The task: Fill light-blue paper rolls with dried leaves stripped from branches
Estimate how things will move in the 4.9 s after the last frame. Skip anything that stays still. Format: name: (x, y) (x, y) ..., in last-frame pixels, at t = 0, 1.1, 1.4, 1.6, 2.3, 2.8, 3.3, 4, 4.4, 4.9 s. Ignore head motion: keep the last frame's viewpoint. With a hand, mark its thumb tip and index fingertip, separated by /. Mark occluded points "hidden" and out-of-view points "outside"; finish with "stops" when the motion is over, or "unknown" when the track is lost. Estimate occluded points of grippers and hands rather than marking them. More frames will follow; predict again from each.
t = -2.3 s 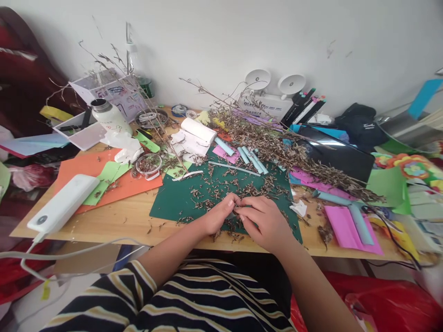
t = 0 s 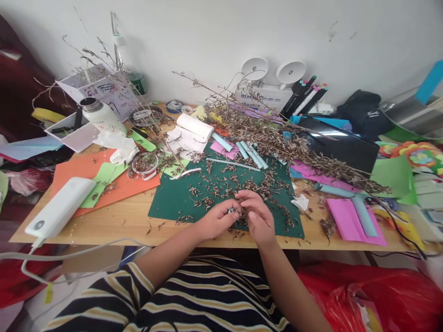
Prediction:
left hand: (242, 213)/(240, 216) (240, 209)/(240, 214) (234, 202)/(241, 217) (241, 202)/(239, 214) (241, 204)/(238, 214) (234, 206)/(244, 210) (239, 213)/(240, 218) (237, 204)/(239, 215) (238, 206)/(237, 213) (240, 205)/(238, 217)
right hand: (249, 213)/(240, 207) (237, 214)/(229, 197) (238, 216)/(222, 191) (237, 215)/(227, 188) (238, 210)/(233, 195) (234, 210)/(226, 194) (250, 208)/(238, 194) (226, 217)/(228, 193) (227, 214)/(228, 190) (278, 236)/(283, 220)

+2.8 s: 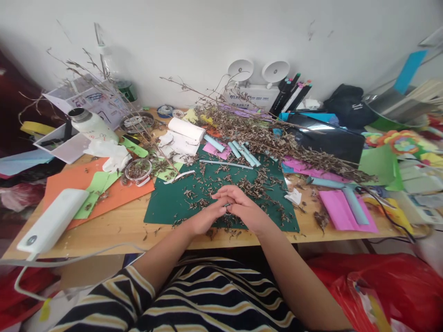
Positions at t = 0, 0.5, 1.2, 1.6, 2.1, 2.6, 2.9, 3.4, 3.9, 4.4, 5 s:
light-blue paper roll: (228, 209) (228, 212) (228, 213) (227, 215) (227, 218) (226, 221) (231, 253) (231, 264) (230, 269) (249, 279) (274, 288)
left hand: (226, 206)/(237, 209) (232, 213)/(233, 217) (229, 204)/(232, 214) (231, 205)/(230, 213) (233, 205)/(231, 217) (220, 192)/(224, 203) (228, 214)/(235, 226) (229, 217)/(241, 245) (227, 215)/(243, 252) (243, 293)/(248, 224) (225, 255)/(239, 235)
right hand: (228, 210)/(219, 194) (242, 207)/(230, 193) (221, 218)/(222, 194) (222, 215)/(222, 191) (273, 232)/(276, 216) (233, 266)/(251, 223) (236, 298)/(219, 239) (231, 292)/(218, 257) (231, 286)/(220, 272) (236, 295)/(249, 258) (258, 262)/(245, 239)

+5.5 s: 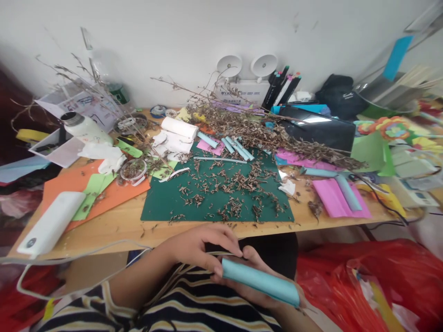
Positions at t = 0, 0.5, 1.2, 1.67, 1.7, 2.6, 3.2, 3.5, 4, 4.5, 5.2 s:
light-blue paper roll: (260, 282) (243, 306) (240, 308) (234, 308) (234, 308) (228, 310) (224, 312) (222, 314) (225, 315) (225, 311) (224, 323)
left hand: (227, 279)/(249, 260) (202, 316)/(230, 309) (199, 304)/(219, 313) (187, 301)/(206, 312) (185, 303)/(206, 312) (189, 302)/(222, 295) (191, 297)/(212, 299) (192, 310)/(210, 304) (192, 317)/(215, 308) (199, 304)/(213, 306) (191, 308)/(200, 313)

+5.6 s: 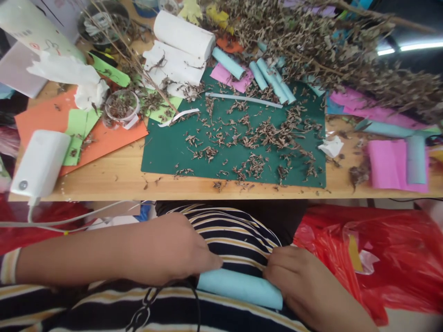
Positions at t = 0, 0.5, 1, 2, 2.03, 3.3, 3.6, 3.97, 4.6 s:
light-blue paper roll: (239, 288) (242, 272) (248, 243) (248, 203) (245, 201) (237, 200) (233, 195) (197, 179) (142, 153)
pinch of dried leaves: hidden hidden hidden hidden hidden hidden (261, 129) (248, 138) (208, 151)
left hand: (199, 263)/(208, 271) (205, 253)/(192, 258) (217, 224)/(202, 232) (224, 178)/(231, 184) (223, 175)/(230, 183) (220, 203)/(231, 202) (232, 198)/(230, 194) (199, 209)/(202, 188) (149, 159)/(158, 154)
right hand: (277, 275)/(279, 298) (270, 270)/(272, 285) (281, 258)/(271, 267) (290, 229)/(259, 230) (292, 230)/(262, 227) (252, 208)/(257, 189) (248, 200)/(248, 168) (245, 139)/(247, 131) (201, 158)/(216, 142)

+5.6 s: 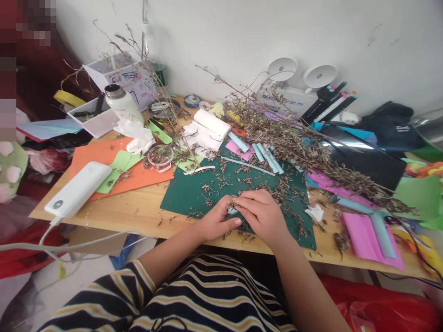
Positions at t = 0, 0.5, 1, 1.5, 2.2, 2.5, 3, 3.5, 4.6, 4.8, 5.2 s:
left hand: (239, 220)/(241, 207) (234, 211)/(239, 209) (231, 223)/(232, 220) (233, 216)/(229, 214) (235, 212)/(237, 203) (234, 212)/(236, 211) (236, 213)/(244, 205) (232, 210)/(234, 212) (230, 215)/(235, 218) (228, 215)/(238, 216) (238, 211)/(231, 219)
right hand: (240, 205)/(229, 202) (240, 213)/(228, 196) (238, 222)/(226, 198) (235, 212)/(237, 203) (239, 213)/(234, 212) (238, 216)/(237, 217) (239, 216)/(249, 208) (253, 208)/(252, 196) (239, 213)/(232, 214) (242, 220)/(231, 210) (240, 216)/(234, 215)

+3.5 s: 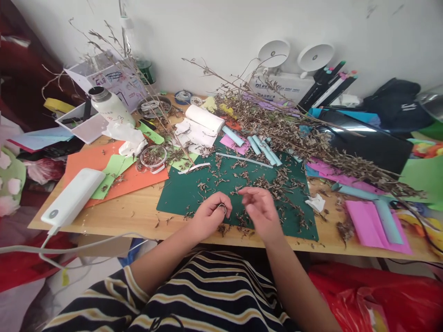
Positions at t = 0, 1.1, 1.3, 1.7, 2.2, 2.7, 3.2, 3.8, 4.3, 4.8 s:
left hand: (226, 208)/(229, 210) (224, 214)/(231, 216) (222, 214)/(234, 213) (232, 209)/(226, 217) (230, 212)/(228, 218) (216, 213)/(231, 218) (238, 206)/(230, 217) (232, 214)/(231, 219) (222, 218)/(232, 219) (238, 212)/(230, 219)
right hand: (248, 204)/(247, 192) (233, 211)/(226, 212) (237, 218)/(225, 209) (235, 213)/(228, 213) (231, 214)/(227, 211) (230, 212)/(224, 195) (228, 215)/(228, 196) (231, 216)/(230, 198) (229, 216)/(221, 191) (233, 213)/(234, 198)

